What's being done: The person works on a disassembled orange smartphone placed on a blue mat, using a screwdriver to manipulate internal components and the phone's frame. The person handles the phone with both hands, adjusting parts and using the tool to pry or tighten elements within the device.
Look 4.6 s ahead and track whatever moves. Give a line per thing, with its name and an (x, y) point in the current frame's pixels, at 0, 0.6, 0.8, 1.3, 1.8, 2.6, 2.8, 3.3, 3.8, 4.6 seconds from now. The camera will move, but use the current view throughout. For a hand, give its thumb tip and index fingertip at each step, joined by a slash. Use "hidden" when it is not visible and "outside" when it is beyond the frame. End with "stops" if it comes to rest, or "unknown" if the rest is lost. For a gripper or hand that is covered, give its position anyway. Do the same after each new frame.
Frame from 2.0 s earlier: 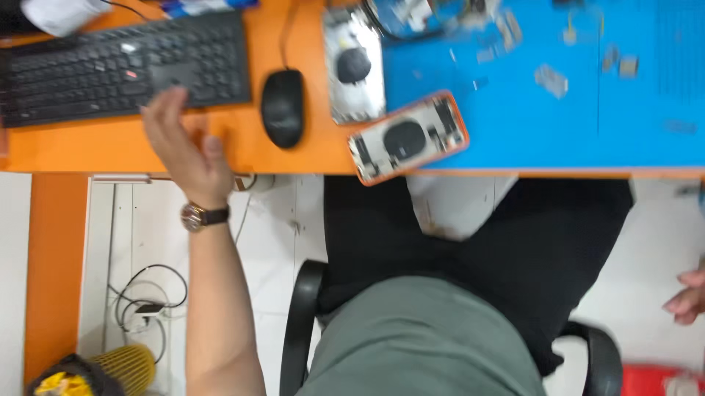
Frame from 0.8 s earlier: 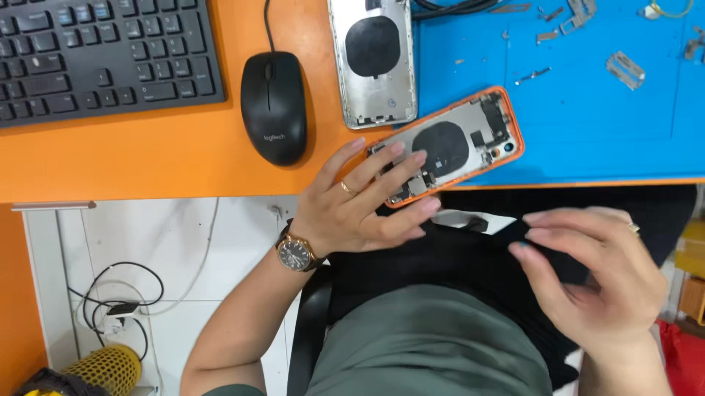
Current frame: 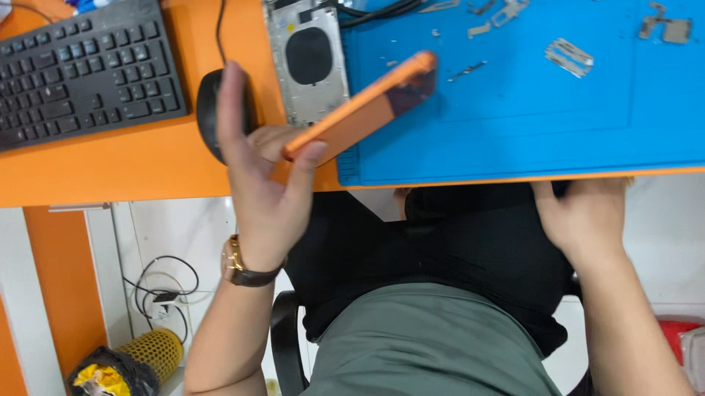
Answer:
orange smartphone housing: (361, 110) (429, 157) (440, 128) (430, 119) (475, 105) (435, 112) (434, 113) (431, 124) (434, 102) (435, 120)
left hand: (322, 146)/(235, 86) (358, 231)/(386, 177) (398, 215)/(400, 211) (411, 203)/(405, 203) (412, 195)/(417, 181) (411, 196)/(410, 180) (412, 206)/(407, 177) (421, 208)/(404, 181) (357, 144)/(405, 141) (395, 170)/(408, 146)
right hand: (536, 175)/(557, 145) (523, 207)/(525, 172) (521, 231)/(510, 190) (524, 215)/(506, 203) (637, 191)/(615, 180) (507, 159)/(495, 133) (500, 161)/(495, 130) (496, 175)/(496, 136) (529, 133)/(514, 120) (523, 141)/(505, 135)

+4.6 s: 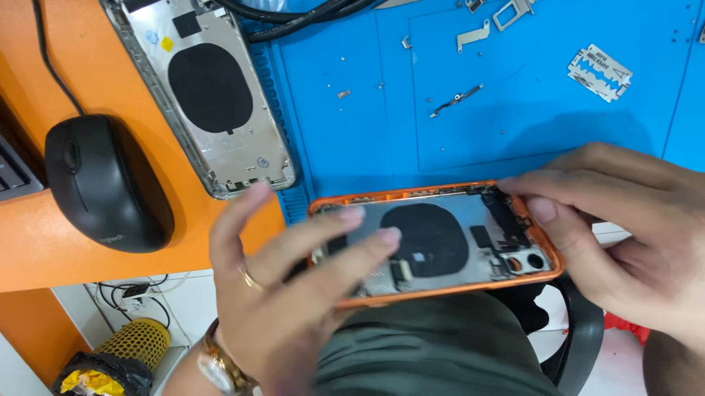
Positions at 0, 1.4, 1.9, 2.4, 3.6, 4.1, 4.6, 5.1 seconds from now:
orange smartphone housing: (432, 242) (511, 300) (509, 294) (483, 272) (405, 244) (403, 240) stops
right hand: (539, 208)/(511, 185) (507, 262)/(525, 217) (507, 292)/(523, 217) (536, 264)/(526, 205) (471, 307)/(482, 208) (469, 292)/(485, 204) (473, 284)/(481, 203) (486, 295)/(499, 204)

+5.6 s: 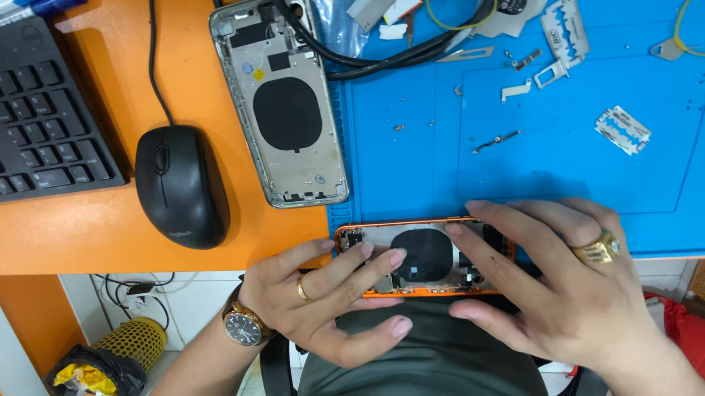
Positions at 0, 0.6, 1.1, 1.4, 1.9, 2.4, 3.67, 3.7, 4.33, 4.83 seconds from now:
orange smartphone housing: (425, 256) (423, 255) (426, 259) (428, 262) (425, 262) (428, 261) (452, 276) (449, 273) (454, 272) (455, 282)
left hand: (410, 310)/(399, 324) (409, 308)/(397, 318) (402, 313)/(402, 316) (400, 311)/(404, 314) (405, 302)/(408, 313) (408, 304)/(408, 319) (420, 331)/(405, 297) (418, 324)/(404, 290) (436, 317)/(428, 287) (451, 335)/(446, 306)
right hand: (448, 313)/(454, 234) (449, 301)/(452, 232) (442, 295)/(452, 231) (440, 297)/(452, 236) (548, 209)/(553, 187) (578, 137)/(578, 109) outside/(689, 240) outside unknown

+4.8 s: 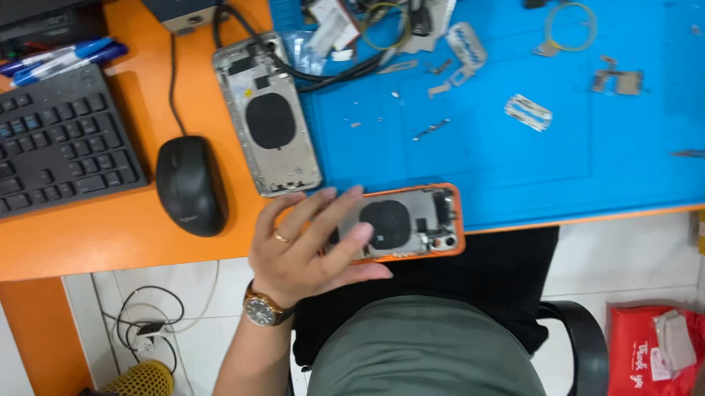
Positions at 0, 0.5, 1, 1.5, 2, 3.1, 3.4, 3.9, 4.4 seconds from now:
orange smartphone housing: (386, 223) (370, 213) (361, 206) (365, 203) (384, 211) (384, 216) (385, 218) (383, 222) (383, 224)
left hand: (396, 279)/(368, 229) (378, 271)/(356, 216) (366, 271)/(354, 218) (362, 279)/(343, 240) (390, 261)/(373, 233) (419, 239)/(400, 231) (423, 245)/(404, 228) (425, 254)/(406, 229) (423, 254)/(406, 230)

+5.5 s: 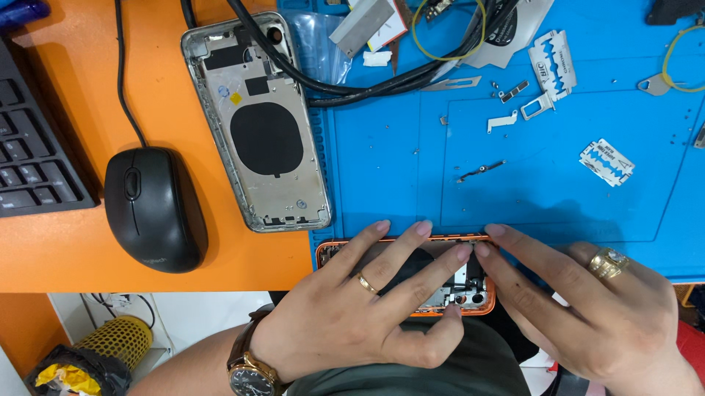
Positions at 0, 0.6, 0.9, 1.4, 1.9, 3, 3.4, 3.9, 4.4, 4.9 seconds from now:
left hand: (458, 324)/(450, 318) (464, 329)/(458, 324) (459, 329)/(463, 328) (459, 323)/(459, 323) (465, 323)/(465, 317) (465, 327)/(465, 321) (464, 326)/(466, 320) (462, 319)/(467, 319) (458, 334)/(460, 327) (456, 331)/(457, 334)
right hand: (492, 292)/(483, 260) (531, 288)/(527, 274) (509, 292)/(505, 263) (505, 292)/(496, 261) (496, 298)/(486, 261) (491, 298)/(487, 256) (493, 296)/(488, 257) (500, 294)/(488, 259) (495, 293)/(489, 261) (495, 299)/(488, 263)

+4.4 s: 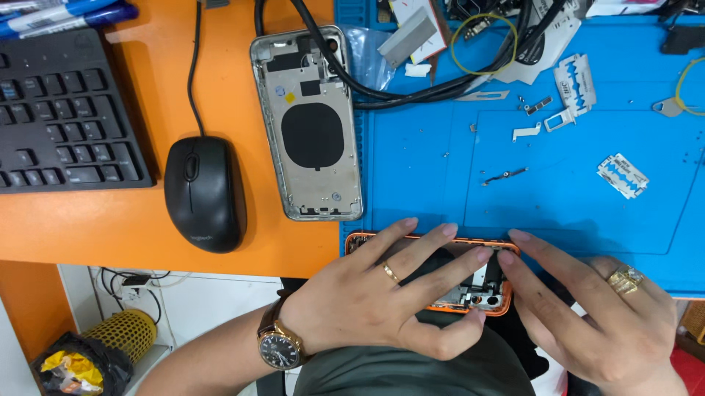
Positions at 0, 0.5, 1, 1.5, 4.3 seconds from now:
orange smartphone housing: (432, 273) (431, 272) (431, 273) (430, 274) (438, 299)
left hand: (473, 325)/(477, 314) (472, 320)/(475, 318) (470, 328)/(474, 320) (472, 333)/(481, 321) (376, 311)/(353, 276)
right hand: (509, 292)/(505, 260) (509, 298)/(504, 262) (507, 295)/(504, 262) (516, 296)/(508, 267) outside

